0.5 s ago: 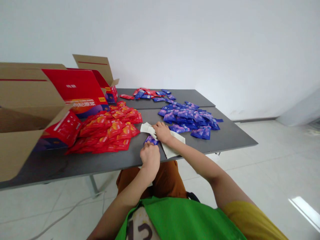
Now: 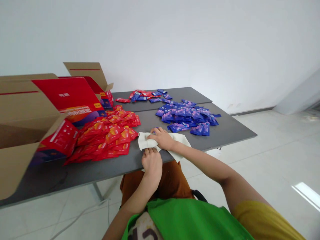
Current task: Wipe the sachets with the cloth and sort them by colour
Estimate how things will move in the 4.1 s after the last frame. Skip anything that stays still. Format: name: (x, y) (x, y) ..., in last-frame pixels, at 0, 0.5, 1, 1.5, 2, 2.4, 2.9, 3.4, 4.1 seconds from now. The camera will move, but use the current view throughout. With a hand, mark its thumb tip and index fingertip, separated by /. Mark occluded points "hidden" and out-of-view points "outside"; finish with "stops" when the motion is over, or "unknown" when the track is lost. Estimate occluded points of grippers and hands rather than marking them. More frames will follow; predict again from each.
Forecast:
white cloth: (162, 142) (163, 143) (164, 142) (173, 139) (163, 141) (160, 137) (164, 147) (164, 148) (162, 144)
blue sachet: (153, 140) (157, 138) (153, 137) (153, 142) (150, 133) (150, 146) (150, 146) (152, 150) (152, 146)
left hand: (153, 152)/(153, 149) (153, 153)/(153, 149) (153, 152)/(151, 147) (159, 148)/(154, 149) (144, 141)/(144, 139) (143, 145)/(143, 141) (142, 143)/(141, 138) (143, 144)/(142, 139) (144, 142)/(143, 140)
right hand: (154, 141)/(148, 138) (155, 143)/(146, 141) (156, 142)/(149, 139) (166, 137)/(159, 134) (166, 145)/(156, 139) (158, 139)/(148, 133) (154, 142)/(148, 135) (156, 146)/(147, 139) (154, 138)/(146, 134)

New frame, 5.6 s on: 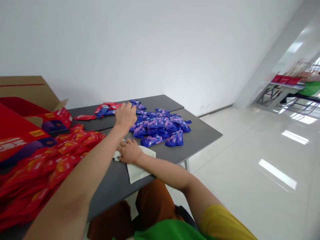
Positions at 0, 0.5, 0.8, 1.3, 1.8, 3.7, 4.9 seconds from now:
blue sachet: hidden (138, 126) (133, 131) hidden hidden hidden hidden
left hand: (135, 110)/(136, 109) (133, 124)/(139, 122) (130, 124)/(131, 122) unknown

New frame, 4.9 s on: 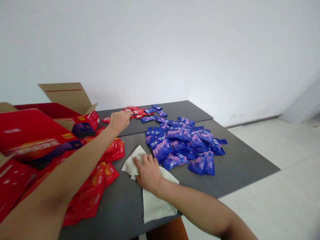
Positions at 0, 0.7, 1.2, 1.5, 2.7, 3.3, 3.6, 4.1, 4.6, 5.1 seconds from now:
white cloth: (151, 189) (148, 200) (151, 186) (151, 182) (152, 186) (148, 183) (150, 174) (141, 202) (153, 181) (148, 179)
blue sachet: hidden (134, 201) (135, 190) (135, 188) (135, 192) (133, 188) (136, 178) (135, 184) (134, 190) (135, 189)
left hand: (130, 115)/(131, 113) (134, 208)/(139, 200) (134, 213)/(136, 199) (132, 208)/(132, 196) (131, 209)/(134, 205) (139, 199)/(135, 203) (145, 193)/(131, 187) unknown
right hand: (135, 176)/(135, 158) (142, 188)/(129, 174) (133, 183)/(127, 175) (134, 179)/(127, 174) (134, 182)/(124, 178) (137, 179)/(128, 175) (147, 166)/(136, 159) (137, 200)/(125, 192) (129, 180)/(131, 164) (129, 186)/(123, 179)

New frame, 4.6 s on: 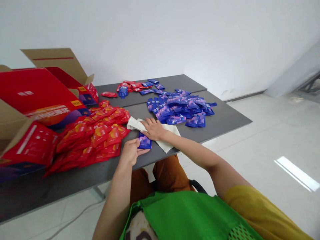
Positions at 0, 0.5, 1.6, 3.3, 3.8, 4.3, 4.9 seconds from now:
white cloth: (159, 134) (155, 131) (159, 135) (157, 139) (153, 134) (153, 133) (163, 140)
blue sachet: (123, 92) (123, 92) (123, 92) (123, 92) (123, 92) (124, 90) (129, 90)
left hand: (141, 141)/(144, 138) (144, 140)/(141, 128) (147, 140)/(149, 134) unknown
right hand: (140, 133)/(139, 123) (142, 135)/(135, 133) (148, 145)/(140, 138) (136, 152)/(130, 140) (139, 141)/(142, 135) (139, 137)/(141, 134) (147, 130)/(149, 127)

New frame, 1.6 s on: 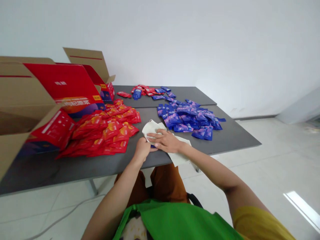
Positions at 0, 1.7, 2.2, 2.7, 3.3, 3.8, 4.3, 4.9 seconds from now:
white cloth: (166, 140) (163, 143) (159, 138) (159, 138) (168, 145) (176, 141) (173, 140) (167, 142)
blue sachet: (137, 94) (137, 94) (137, 94) (138, 93) (147, 94) (156, 140) (155, 137) (154, 147)
right hand: (154, 147)/(147, 139) (142, 152)/(138, 139) (145, 142)/(148, 137) (145, 139)/(147, 136) (155, 133)/(157, 131) (165, 122)/(169, 125) (159, 124)/(161, 119) (154, 144)/(150, 138)

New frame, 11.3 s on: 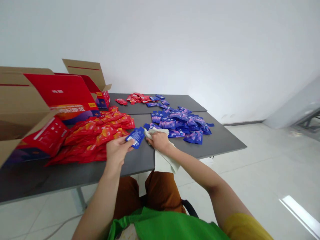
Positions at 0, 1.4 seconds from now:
left hand: (135, 140)/(133, 135) (163, 107)/(160, 108)

